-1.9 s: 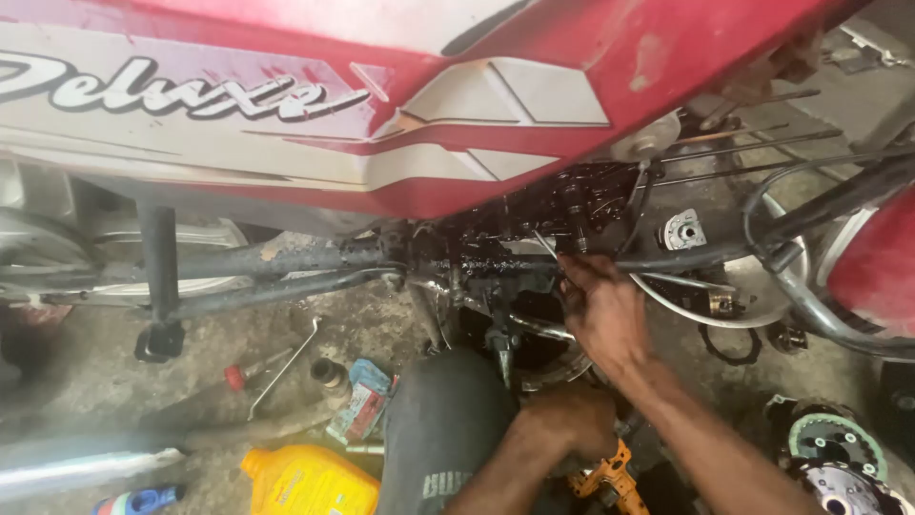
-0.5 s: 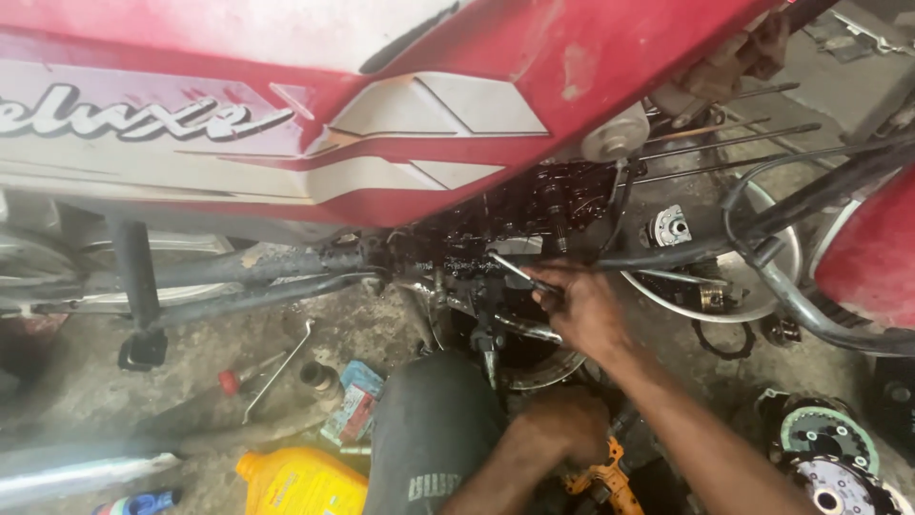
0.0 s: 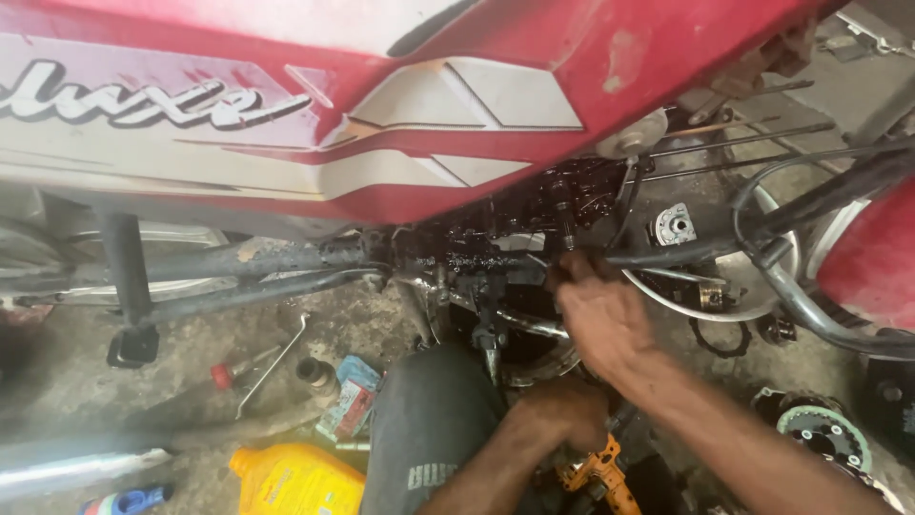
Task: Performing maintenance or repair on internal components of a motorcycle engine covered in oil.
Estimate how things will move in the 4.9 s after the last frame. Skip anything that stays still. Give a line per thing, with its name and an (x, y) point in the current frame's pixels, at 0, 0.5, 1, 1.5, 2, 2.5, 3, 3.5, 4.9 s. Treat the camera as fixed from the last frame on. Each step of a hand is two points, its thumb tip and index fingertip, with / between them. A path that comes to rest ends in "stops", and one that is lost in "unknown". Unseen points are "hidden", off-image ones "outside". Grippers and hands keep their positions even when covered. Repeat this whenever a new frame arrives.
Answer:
black-handled screwdriver: (550, 267) (553, 294) (471, 274) (581, 217) (846, 395) (763, 436) (825, 431) (825, 431) hidden
dirty grey-green rag: hidden hidden hidden hidden (628, 405) (644, 438) (640, 399) (666, 437) (702, 431)
left hand: (587, 438)/(581, 430) (590, 448)/(586, 438) (597, 455)/(603, 432) (595, 455)/(586, 445) (591, 455)/(583, 443) (652, 444)/(655, 417) (667, 383)/(675, 355) (760, 437)/(691, 323) (800, 462)/(735, 356)
right hand: (585, 305)/(574, 294) (590, 318)/(572, 274) (512, 293)/(507, 243) (593, 223)/(585, 199) (777, 404)/(781, 360) (687, 461)/(676, 409) (772, 409)/(769, 403) (648, 451)/(628, 406) (679, 417)/(698, 410)

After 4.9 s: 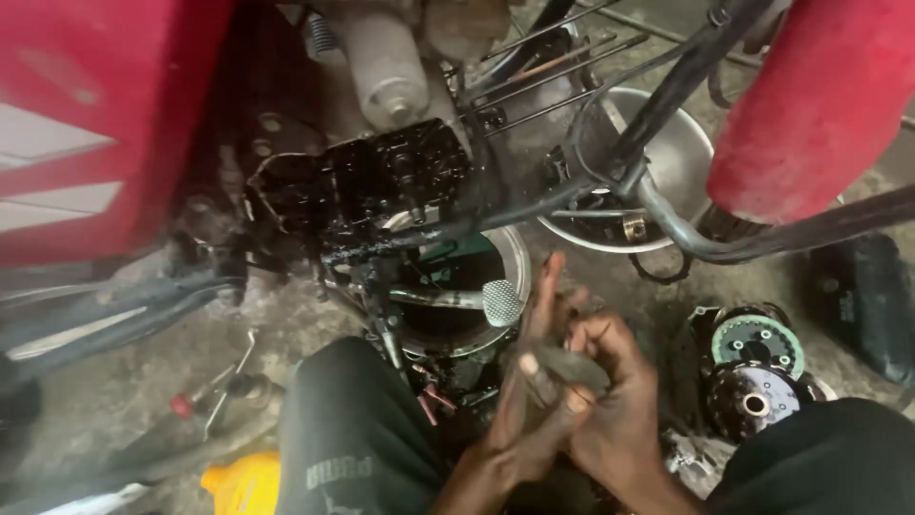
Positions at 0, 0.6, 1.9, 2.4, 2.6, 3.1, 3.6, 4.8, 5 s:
dirty grey-green rag: (566, 372) (633, 352) (581, 342) (511, 318) (528, 340) (570, 397) (598, 392) (539, 384) (563, 337)
left hand: (593, 396)/(584, 289) (663, 458)/(667, 381) (568, 334)/(531, 289) (475, 267)/(494, 289) (508, 304)/(520, 292) (505, 316)/(505, 274) (526, 369)/(519, 288) (556, 389)/(546, 320) (546, 421)/(559, 353)
right hand: (557, 359)/(576, 349) (625, 331)/(636, 311) (637, 326)/(612, 299) (582, 411)/(562, 336) unknown

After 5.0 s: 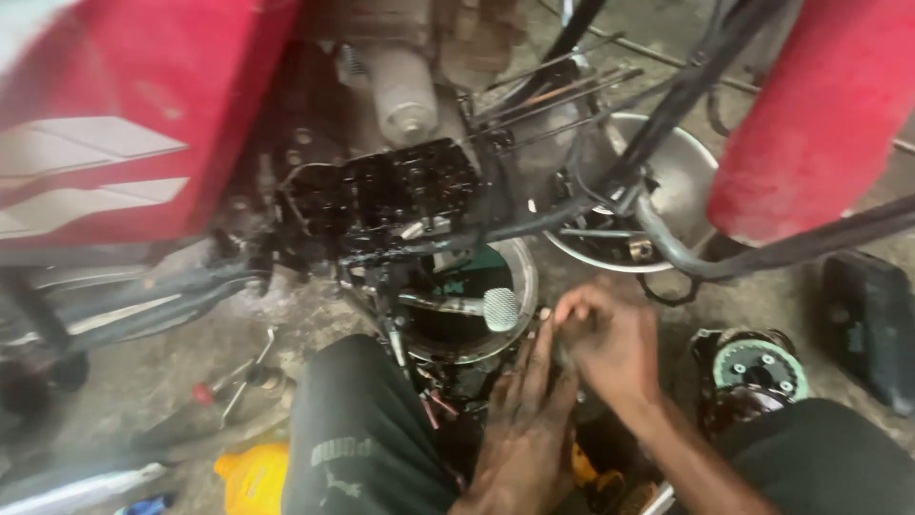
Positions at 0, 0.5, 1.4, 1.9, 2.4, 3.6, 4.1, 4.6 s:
dirty grey-green rag: (572, 343) (564, 340) (536, 402) (462, 355) (517, 322) hidden hidden hidden
thick oily crankshaft: (429, 206) (429, 206) (429, 206) (429, 206) (429, 206) (429, 206) (389, 193) (409, 191)
thin oily gear shaft: hidden hidden (305, 247) (305, 247) (305, 247) hidden hidden (321, 212)
left hand: (551, 423)/(567, 358) (542, 437)/(580, 409) (465, 407)/(461, 346) (436, 322)/(419, 296) (543, 343)/(535, 306) (394, 401)/(400, 364) (354, 225)/(340, 223) (336, 212)/(380, 235)
right hand: (574, 325)/(563, 310) (562, 339)/(537, 318) (574, 415)/(564, 383) (553, 377)/(543, 326) (614, 319)/(524, 337) (432, 194)/(414, 213) (399, 210)/(406, 222) (417, 199)/(425, 219)

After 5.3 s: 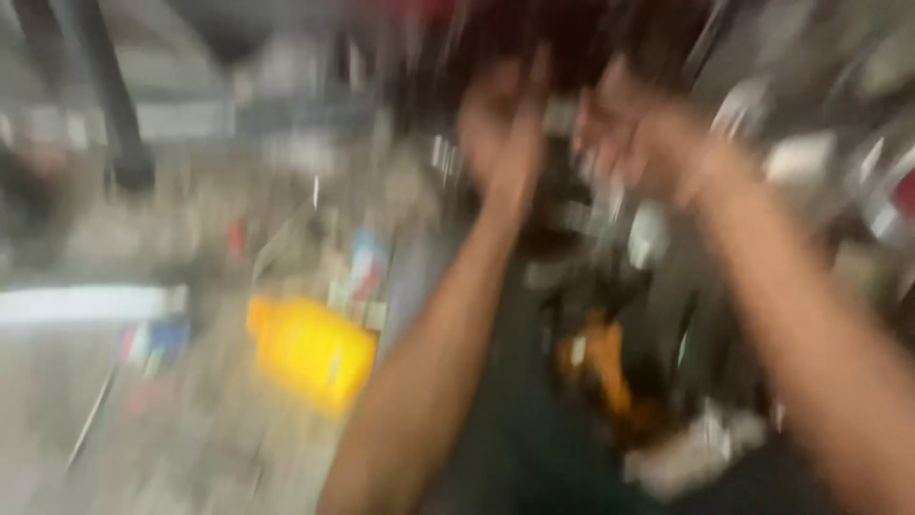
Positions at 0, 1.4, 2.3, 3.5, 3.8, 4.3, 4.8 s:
thin oily gear shaft: hidden (559, 50) (551, 42) (553, 52) (549, 68) (554, 56) (553, 72)
left hand: (537, 77)/(527, 93) (556, 60)/(548, 87) (548, 60)/(561, 94) (554, 70)/(563, 103) (510, 67)/(576, 112) (557, 66)/(550, 88) (572, 73)/(549, 91)
right hand: (605, 91)/(587, 121) (659, 67)/(610, 97) (664, 87)/(610, 94) (662, 81)/(605, 86) (659, 88)/(614, 80) (621, 105)/(619, 119) (668, 87)/(611, 104)

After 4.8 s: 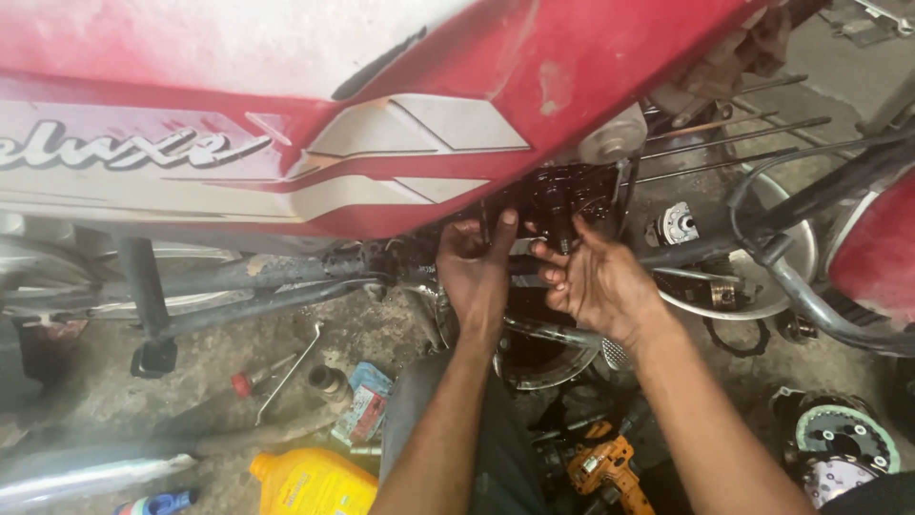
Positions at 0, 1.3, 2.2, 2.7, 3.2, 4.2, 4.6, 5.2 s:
thick oily crankshaft: (560, 226) (555, 225) (563, 228) (576, 233) (577, 233) (568, 228) stops
left hand: (503, 215)/(489, 227) (471, 233)/(497, 238) (507, 238)/(511, 243) (510, 241)/(511, 242) (500, 246)/(503, 241) (505, 241)/(496, 241) (498, 245)/(508, 238) (494, 230)/(499, 239)
right hand: (580, 215)/(540, 230) (564, 242)/(553, 258) (565, 237)/(542, 261) (594, 228)/(557, 247) (597, 227)/(553, 234) (575, 228)/(554, 245) (593, 228)/(563, 247) (580, 236)/(561, 245)

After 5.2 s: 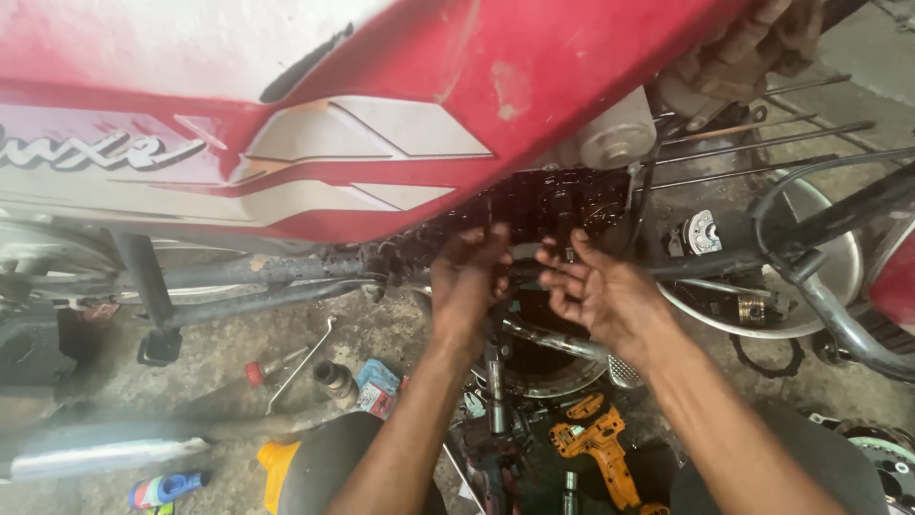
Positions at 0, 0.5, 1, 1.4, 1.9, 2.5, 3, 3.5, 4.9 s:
left hand: (487, 228)/(493, 238) (483, 232)/(510, 237) (480, 231)/(519, 249) (482, 232)/(523, 249) (484, 236)/(523, 252) (498, 240)/(523, 256) (491, 244)/(522, 262) (496, 246)/(528, 265) (506, 244)/(499, 245)
right hand: (576, 237)/(558, 246) (576, 231)/(564, 249) (594, 226)/(560, 240) (592, 235)/(566, 246) (575, 239)/(566, 245) (587, 235)/(566, 245) (569, 246)/(571, 252) (543, 254)/(558, 241) (594, 241)/(555, 251)

